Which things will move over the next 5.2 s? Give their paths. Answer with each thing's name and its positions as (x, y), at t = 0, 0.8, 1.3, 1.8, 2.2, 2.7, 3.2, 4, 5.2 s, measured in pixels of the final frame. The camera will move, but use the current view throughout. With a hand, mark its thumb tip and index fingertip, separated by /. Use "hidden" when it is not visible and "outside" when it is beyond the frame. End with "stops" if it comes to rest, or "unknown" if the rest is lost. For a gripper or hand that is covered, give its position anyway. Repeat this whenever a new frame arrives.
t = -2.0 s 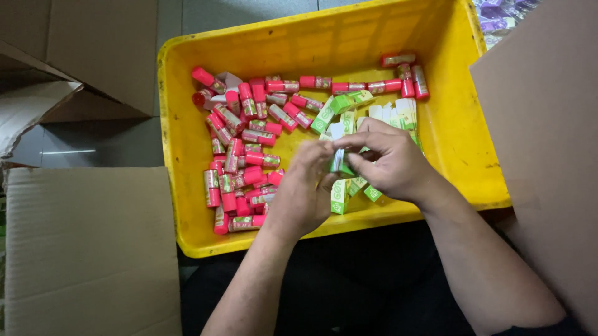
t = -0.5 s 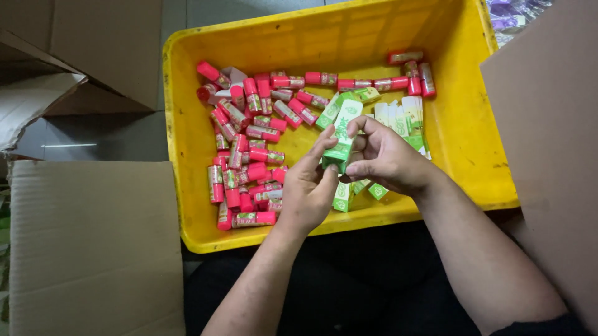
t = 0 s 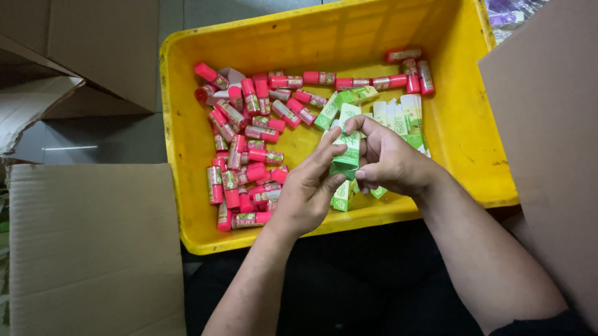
green and white carton: (347, 145) (340, 135) (339, 131) (360, 187) stops
green and white carton: hidden hidden hidden hidden (385, 122) (403, 120) (356, 152) (347, 152) (351, 163)
left hand: (345, 174)/(349, 144) (342, 165)/(329, 148) (314, 145)/(316, 144) (327, 160)/(316, 147) (326, 160)/(319, 150) (323, 162)/(317, 152) (353, 176)/(360, 146) (353, 171)/(336, 134) (353, 179)/(341, 154)
right hand: (359, 177)/(350, 133) (350, 164)/(331, 137) (341, 130)/(356, 92) (379, 135)/(401, 129) (395, 131)/(408, 129) (393, 136)/(418, 124) (358, 165)/(368, 134) (351, 154)/(364, 142) (357, 158)/(346, 144)

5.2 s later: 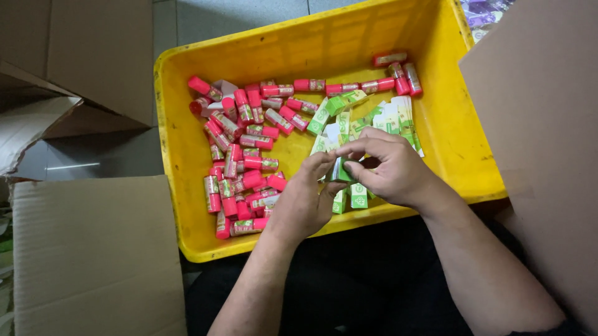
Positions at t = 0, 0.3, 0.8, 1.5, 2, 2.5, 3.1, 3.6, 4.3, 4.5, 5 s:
green and white carton: (341, 169) (340, 162) (324, 152) (344, 176) (336, 152) (336, 142) (335, 197) stops
green and white carton: hidden hidden hidden hidden hidden hidden (389, 133) (410, 115) (325, 169) (327, 171) (327, 157)
left hand: (345, 185)/(331, 161) (342, 174)/(338, 150) (345, 184)/(335, 136) (349, 203)/(351, 161) (350, 195)/(333, 157) (315, 157)/(322, 150) (335, 190)/(323, 173) (331, 185)/(318, 163) (348, 177)/(317, 142) (345, 177)/(320, 149) (340, 166)/(309, 142)
right hand: (347, 163)/(335, 150) (354, 159)/(349, 150) (352, 166)/(358, 163) (364, 201)/(350, 160) (333, 196)/(329, 160) (333, 145)/(338, 120) (386, 149)/(408, 143) (422, 118)/(417, 122) (336, 167)/(341, 163) (338, 204)/(327, 152) (338, 160)/(335, 152)

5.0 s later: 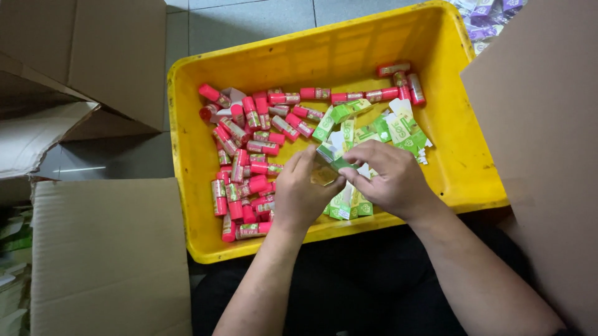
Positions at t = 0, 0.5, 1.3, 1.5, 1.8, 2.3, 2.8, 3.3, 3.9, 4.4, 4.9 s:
green and white carton: (335, 161) (331, 160) (340, 163) (341, 163) (338, 166) (343, 166) (345, 171) (324, 146) (332, 152) (346, 168) (339, 160)
left hand: (347, 172)/(317, 147) (338, 165)/(321, 148) (349, 173)/(332, 150) (345, 173)/(332, 147) (348, 174)/(337, 156) (351, 177)/(348, 165) (350, 186)/(337, 167) (335, 178)/(336, 141) (333, 183)/(339, 164) (348, 192)/(348, 159) (343, 185)/(344, 163)
right hand: (345, 165)/(342, 157) (339, 164)/(342, 159) (346, 160)/(347, 150) (351, 154)/(356, 144) (342, 165)/(340, 161) (351, 164)/(352, 139) (349, 172)/(342, 159) (341, 175)/(341, 162) (346, 194)/(346, 168) (359, 202)/(344, 145) (349, 191)/(339, 143)

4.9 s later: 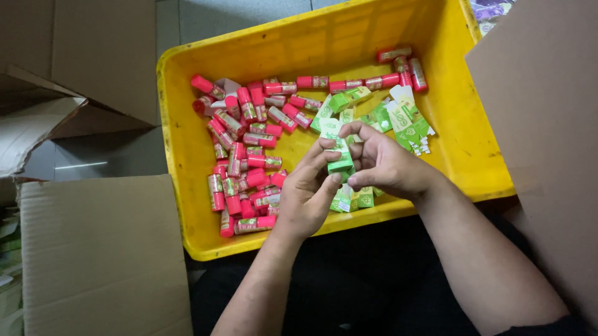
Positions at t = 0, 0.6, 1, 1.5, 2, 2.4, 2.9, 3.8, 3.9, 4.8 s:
green and white carton: (336, 151) (341, 159) (338, 155) (335, 155) (337, 158) (318, 139) (343, 156) (353, 188) stops
green and white carton: hidden hidden hidden hidden hidden (402, 115) (402, 115) (399, 96) (386, 101) (332, 148)
left hand: (341, 177)/(341, 154) (348, 186)/(344, 156) (336, 177)/(338, 155) (338, 179)/(337, 158) (338, 181)/(337, 158) (317, 163)/(311, 148) (330, 174)/(318, 153) (332, 179)/(320, 160) (332, 173)/(323, 144) (346, 172)/(323, 135)
right hand: (348, 183)/(337, 134) (352, 186)/(339, 140) (350, 181)/(341, 132) (352, 183)/(339, 137) (354, 183)/(337, 137) (344, 157)/(352, 114) (341, 162)/(350, 114) (387, 121)/(411, 113) (379, 131)/(394, 125) (343, 155)/(346, 128)

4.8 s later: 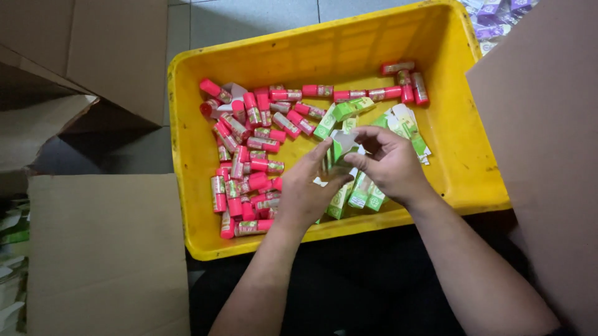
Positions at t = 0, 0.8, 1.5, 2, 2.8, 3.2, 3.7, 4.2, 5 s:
left hand: (351, 177)/(330, 139) (350, 175)/(331, 140) (345, 177)/(337, 157) (351, 177)/(346, 162) (347, 174)/(349, 167) (335, 170)/(335, 164) (337, 171)/(327, 157) (339, 165)/(335, 151) (326, 171)/(331, 155)
right hand: (349, 159)/(352, 133) (346, 172)/(346, 137) (351, 167)/(344, 161) (360, 156)/(349, 153) (348, 164)/(355, 159) (336, 160)/(340, 163) (339, 157)/(333, 155) (341, 165)/(334, 142) (340, 178)/(334, 138)

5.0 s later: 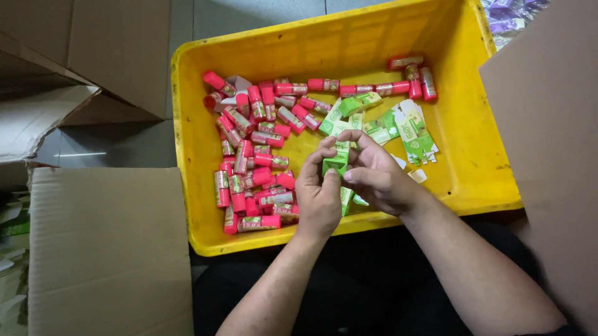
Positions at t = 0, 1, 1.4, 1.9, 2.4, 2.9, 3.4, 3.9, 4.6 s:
green and white carton: (337, 156) (372, 153) (383, 146) (369, 145) (331, 156) (307, 156) (313, 161) stops
green and white carton: (378, 130) (378, 130) (378, 130) (378, 130) (378, 130) (379, 134) (396, 94) (353, 169) (345, 168)
left hand: (333, 171)/(338, 155) (355, 186)/(351, 154) (341, 173)/(340, 150) (343, 181)/(332, 156) (330, 184)/(311, 166) (324, 184)/(308, 166) (325, 176)/(311, 160) (336, 178)/(353, 138) (355, 176)/(332, 140)
right hand: (347, 178)/(341, 138) (366, 171)/(351, 130) (353, 168)/(346, 128) (350, 187)/(333, 142) (380, 123)/(376, 117) (388, 136)/(382, 126) (404, 103)/(408, 84) (352, 164)/(363, 177) (366, 158)/(354, 148)

